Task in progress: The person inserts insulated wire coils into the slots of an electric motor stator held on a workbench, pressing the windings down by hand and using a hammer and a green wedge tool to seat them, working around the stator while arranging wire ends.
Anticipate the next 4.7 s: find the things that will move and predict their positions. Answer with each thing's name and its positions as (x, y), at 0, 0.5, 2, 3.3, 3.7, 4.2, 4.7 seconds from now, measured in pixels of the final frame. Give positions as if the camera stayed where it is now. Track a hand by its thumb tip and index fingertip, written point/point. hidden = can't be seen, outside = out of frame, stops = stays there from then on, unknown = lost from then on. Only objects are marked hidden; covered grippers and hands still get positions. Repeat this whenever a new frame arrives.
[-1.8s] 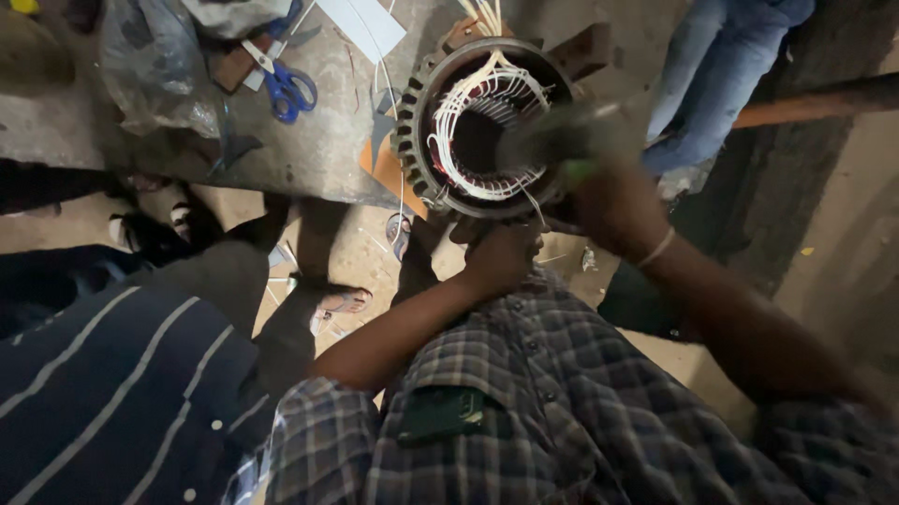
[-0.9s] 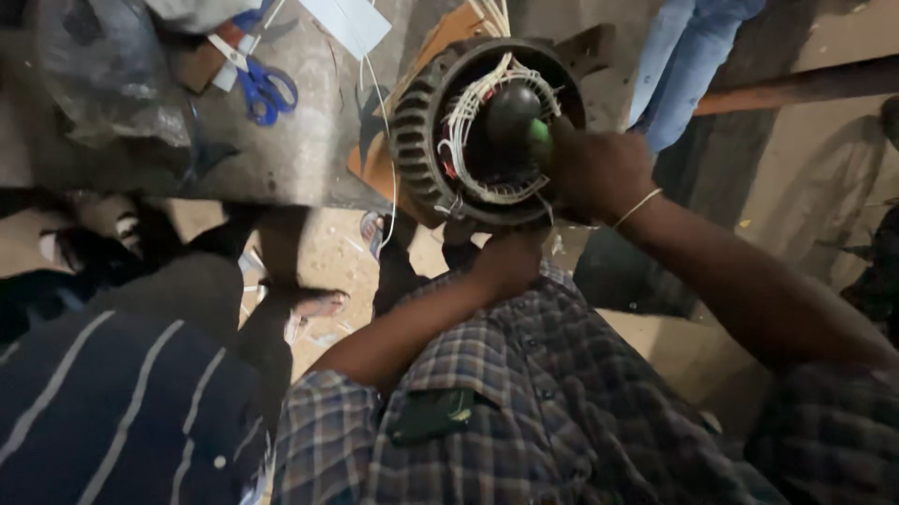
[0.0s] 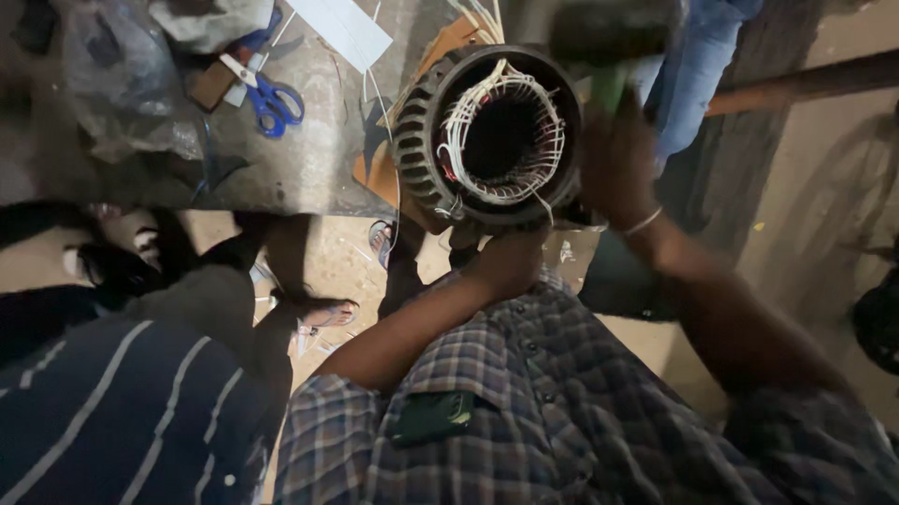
mallet with green handle: (610, 49) (526, 134) (575, 181) (536, 66) stops
white lacing cord: (545, 209) (545, 209) (529, 201) (535, 203) (539, 220) (534, 212) (526, 178)
left hand: (537, 256)/(541, 244) (539, 255)/(540, 241) (537, 252)/(534, 233) (556, 250)/(542, 239) (498, 157)/(507, 154) (504, 166)/(515, 157) (487, 151)/(494, 135)
right hand: (566, 170)/(565, 145) (560, 190)/(554, 161) (582, 197)/(585, 168) (538, 187)/(517, 180) (543, 208)/(535, 204) (546, 208)/(543, 203) (545, 209)/(545, 202)

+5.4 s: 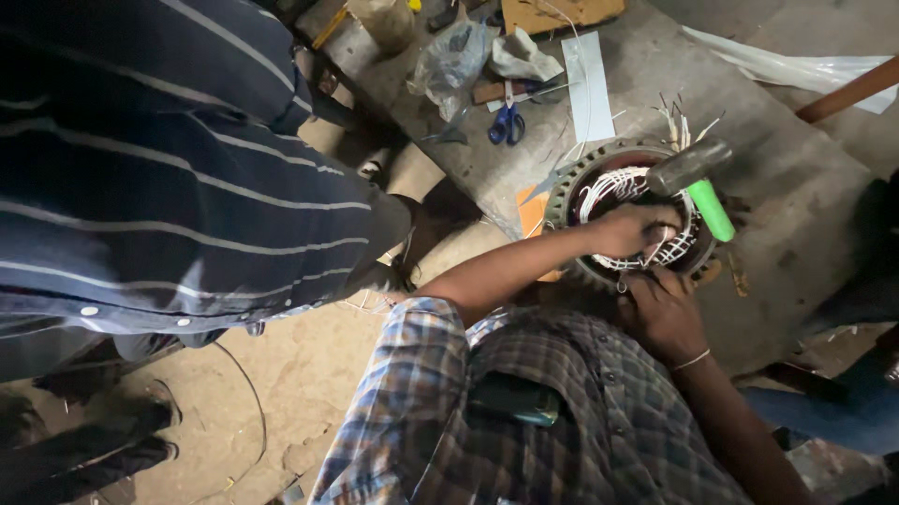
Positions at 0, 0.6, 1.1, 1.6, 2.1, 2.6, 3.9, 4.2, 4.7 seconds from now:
mallet with green handle: (695, 180) (695, 180) (695, 180) (695, 180) (695, 180) (695, 180) (699, 271) (692, 280) (668, 270)
white lacing cord: (652, 254) (654, 280) (615, 316) (626, 320) (643, 293) (675, 282) (657, 253) (662, 249) (684, 252)
left hand: (675, 230)/(684, 223) (681, 349)/(691, 342) (638, 262)/(644, 267) (628, 270)/(642, 274) (643, 250)/(672, 238) (703, 249)/(739, 248) (639, 247)/(630, 231) (640, 240)/(633, 230) (649, 236)/(644, 225)
right hand: (624, 300)/(626, 279) (644, 289)/(636, 278) (644, 322)/(643, 313) (661, 306)/(661, 302) (642, 327)/(643, 303) (660, 298)/(668, 267) (707, 308)/(704, 312) (666, 314)/(661, 312) (672, 297)/(687, 295)

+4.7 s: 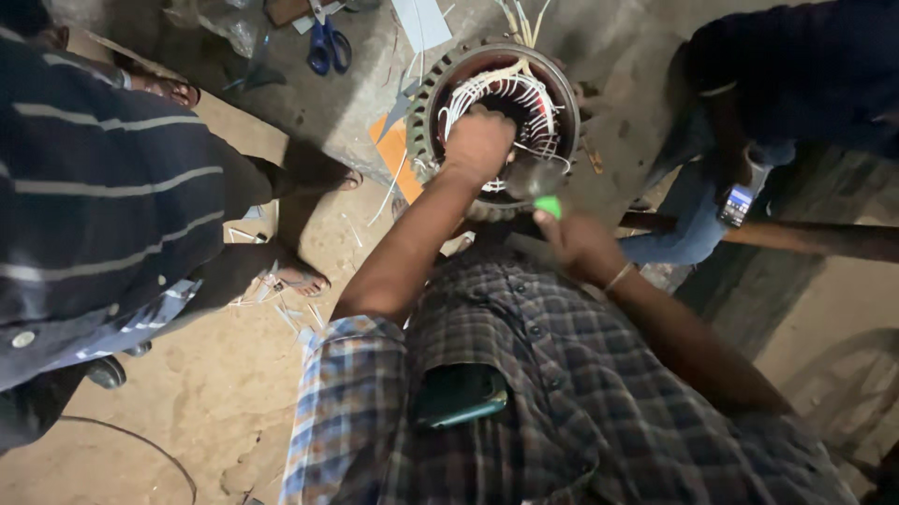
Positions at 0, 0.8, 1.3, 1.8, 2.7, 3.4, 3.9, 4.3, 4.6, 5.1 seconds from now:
mallet with green handle: (537, 185) (550, 161) (515, 145) (635, 25) (568, 172) (606, 195) (595, 156) stops
white lacing cord: (541, 154) (544, 225) (558, 242) (557, 232) (527, 211) (523, 201) (522, 199) (543, 199) (557, 199) (549, 212)
left hand: (506, 147)/(499, 136) (541, 269)/(536, 264) (554, 277)/(550, 275) (554, 270)/(554, 268) (510, 257)/(514, 251) (518, 240)/(523, 234) (523, 236)/(519, 231) (531, 206)/(526, 200) (573, 203)/(565, 200) (505, 171)/(514, 171)
right hand: (546, 210)/(557, 202) (581, 202)/(599, 182) (534, 173)/(559, 166) (599, 112)/(617, 77) (554, 206)/(571, 202) (591, 204)/(588, 169) (579, 158)/(594, 151) (530, 179)/(521, 157) (541, 191)/(532, 180) (539, 198)/(539, 193)

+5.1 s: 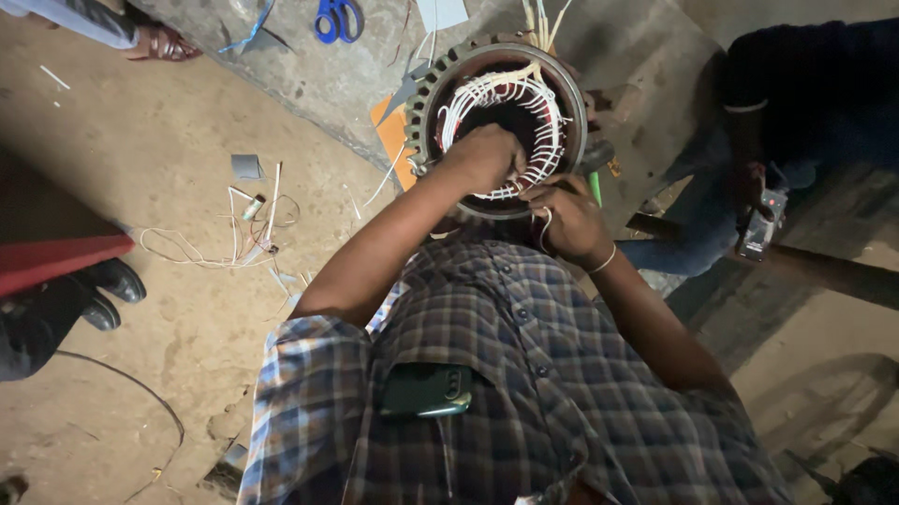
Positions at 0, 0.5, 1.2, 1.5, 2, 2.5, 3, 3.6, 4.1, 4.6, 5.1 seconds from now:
mallet with green handle: (596, 167) (596, 167) (596, 167) (596, 167) (596, 167) (620, 170) (560, 184) (612, 162) (582, 104) (530, 160) (697, 94)
white lacing cord: (544, 223) (540, 213) (499, 155) (535, 151) (581, 146) (571, 148) (572, 140) (548, 200) (573, 221) (584, 255) (565, 217)
left hand: (505, 173)/(515, 174) (509, 163)/(515, 153) (543, 104)/(565, 82) (595, 175)/(600, 173) (504, 155)/(502, 151) (505, 162)/(493, 148) (507, 150)/(500, 136) (560, 257)/(560, 251) (577, 285)/(577, 275) (580, 290)/(589, 289) (579, 267)/(581, 281)
right hand: (534, 209)/(534, 204) (535, 202)/(532, 202) (535, 220)/(524, 194) (542, 169)/(543, 157) (608, 143)/(625, 127) (597, 186)/(606, 199) (559, 219)/(575, 214) (615, 210)/(622, 200) (594, 145)/(604, 116) (544, 179)/(565, 164) (562, 158)/(590, 142)

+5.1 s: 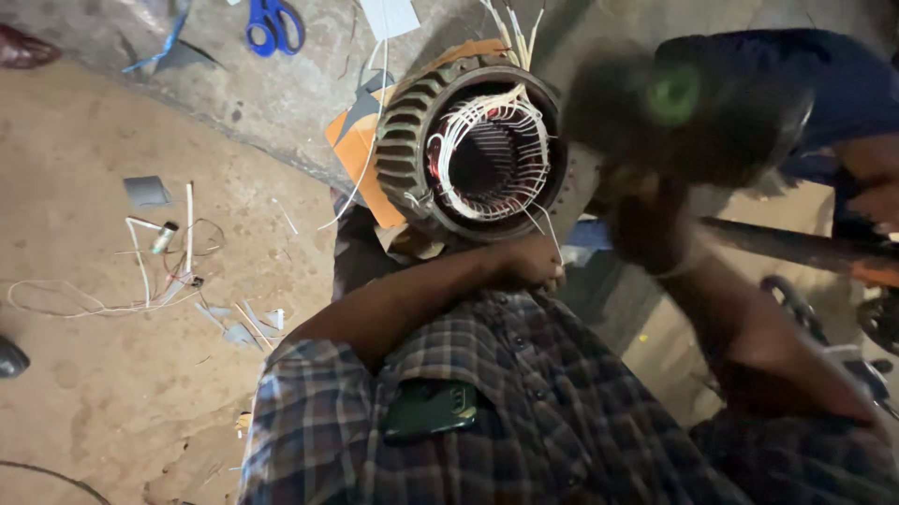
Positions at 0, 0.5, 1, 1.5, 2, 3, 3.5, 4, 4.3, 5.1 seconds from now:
mallet with green handle: (681, 119) (562, 174) (577, 160) (561, 172) stops
white lacing cord: (544, 226) (523, 210) (505, 220) (484, 223) (454, 240) (461, 252) (432, 256) (429, 258) (437, 251) (447, 217)
orange cardboard sheet: (360, 161) (360, 161) (360, 161) (487, 120) (455, 62) (458, 95) stops
left hand: (564, 274)/(565, 285) (533, 265)/(531, 251) (488, 255)/(522, 240) (463, 233)/(503, 244) (418, 275)/(452, 263) (425, 370)/(441, 362) (433, 198)/(446, 197) (437, 212)/(447, 211) (466, 208)/(495, 196) (459, 246)/(491, 253)
right hand: (568, 187)/(591, 169) (572, 203)/(583, 189) (575, 167)/(600, 160) (634, 70)/(566, 77) (624, 165)/(589, 147) (475, 225)/(475, 217) (459, 246)/(459, 232) (446, 262)/(451, 241) (444, 265)/(447, 241) (421, 188)/(431, 170)

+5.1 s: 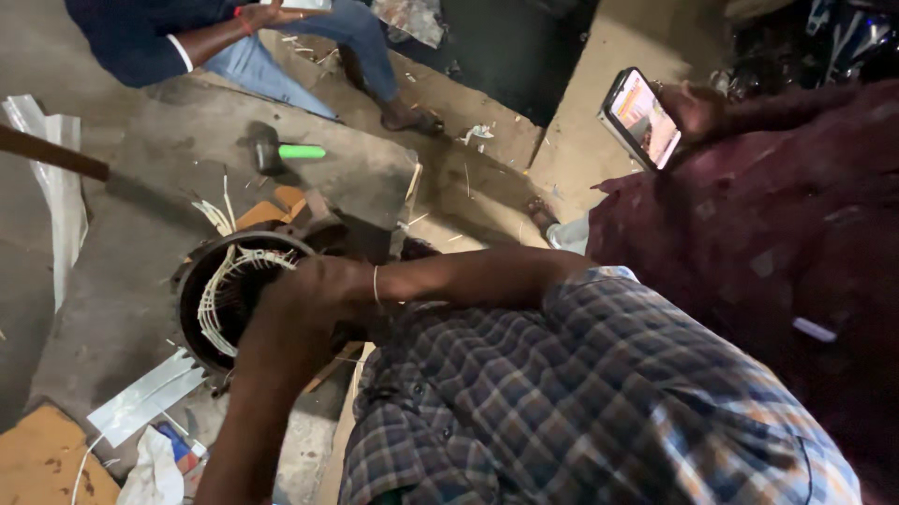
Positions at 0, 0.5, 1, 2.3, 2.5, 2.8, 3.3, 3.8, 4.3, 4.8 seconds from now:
mallet with green handle: (277, 149) (277, 149) (277, 149) (394, 224) (385, 218) (364, 147) (268, 133) (294, 204) (318, 246) (269, 113)
white lacing cord: (321, 302) (303, 297) (309, 278) (325, 215) (326, 212) (327, 217) (398, 227) (424, 210) (442, 212) (431, 213)
left hand: (327, 317)/(328, 284) (299, 317)/(291, 319) (299, 313)/(292, 310) (298, 270)/(293, 271) (292, 267)/(293, 264) (285, 263)/(286, 259) (448, 238)/(458, 231) (482, 247)/(492, 228) (477, 224)/(493, 222) (482, 235)/(495, 230)
right hand: (304, 325)/(288, 316) (320, 281)/(306, 278) (332, 135)/(330, 117) (364, 260)/(338, 255) (377, 262)/(363, 253) (377, 199)/(381, 198) (314, 173)/(319, 174) (302, 251)/(294, 233) (317, 261)/(312, 230) (323, 195)/(328, 189)

